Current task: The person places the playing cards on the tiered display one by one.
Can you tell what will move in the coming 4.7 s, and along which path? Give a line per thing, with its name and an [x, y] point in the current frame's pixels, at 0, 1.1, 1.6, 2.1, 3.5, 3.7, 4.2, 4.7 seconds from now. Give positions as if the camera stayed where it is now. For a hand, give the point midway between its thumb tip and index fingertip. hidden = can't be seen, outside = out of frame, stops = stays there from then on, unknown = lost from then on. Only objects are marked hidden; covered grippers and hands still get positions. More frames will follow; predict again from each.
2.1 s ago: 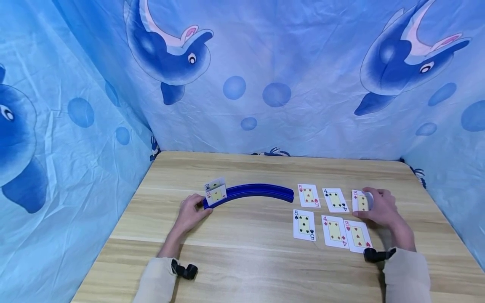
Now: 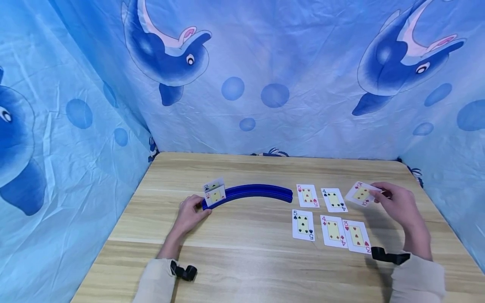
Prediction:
three of diamonds playing card: [363, 194] [315, 184] [294, 181] [274, 180] [242, 178] [238, 178] stops
right hand: [372, 189] [319, 179] [296, 175] [273, 173] [238, 171] stops

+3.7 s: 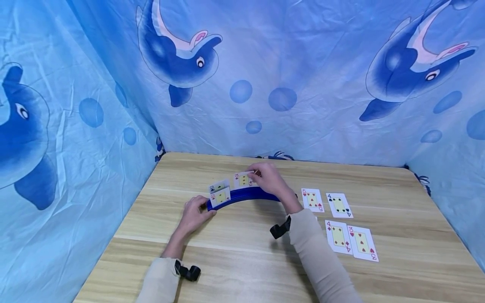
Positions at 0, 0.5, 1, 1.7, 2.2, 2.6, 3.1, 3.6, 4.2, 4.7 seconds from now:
right hand: [242, 174] [240, 177] [243, 177] [263, 180] [280, 187] [297, 193] [318, 199] [335, 207] [352, 224] [357, 240]

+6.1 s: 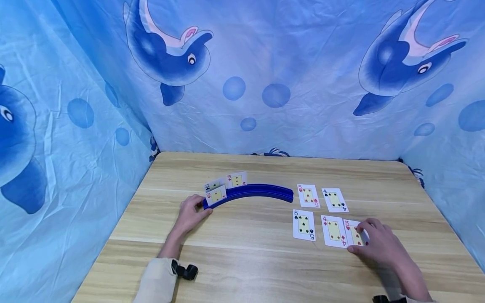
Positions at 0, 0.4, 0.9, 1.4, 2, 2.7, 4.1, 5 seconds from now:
three of hearts playing card: [357, 236] [356, 235] [356, 235] [359, 233] [370, 234] [374, 224] [328, 196] [293, 187]
right hand: [350, 242] [351, 243] [350, 240] [355, 237] [374, 229] [383, 221] [336, 191] [297, 181]

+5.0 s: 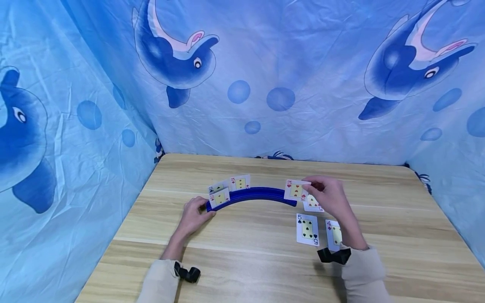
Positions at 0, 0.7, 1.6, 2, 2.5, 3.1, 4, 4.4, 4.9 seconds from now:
three of hearts playing card: [297, 191] [278, 188] [254, 188] [247, 188] [241, 192] stops
right hand: [301, 184] [281, 181] [256, 181] [250, 181] [243, 187] [247, 184] [287, 182] [312, 181] [332, 186]

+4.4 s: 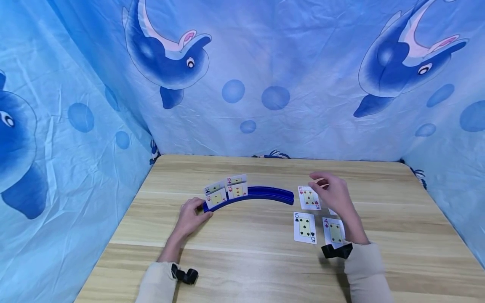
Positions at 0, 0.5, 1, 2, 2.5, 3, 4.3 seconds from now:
black four playing card: [333, 211] [333, 211] [333, 211] [334, 202] [334, 201] [335, 200] [338, 189]
right hand: [308, 180] [328, 184] [328, 196] [326, 206] [327, 204] [330, 198] [344, 184]

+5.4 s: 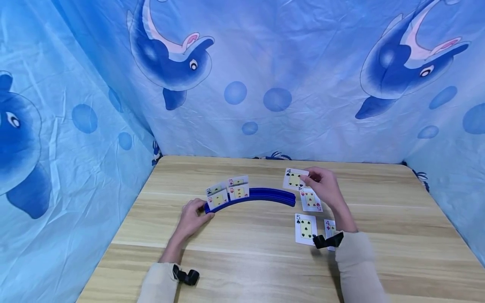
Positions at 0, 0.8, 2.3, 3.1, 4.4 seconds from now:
black four playing card: [296, 180] [271, 180] [260, 183] stops
right hand: [299, 175] [271, 174] [261, 177] [291, 189] [333, 219]

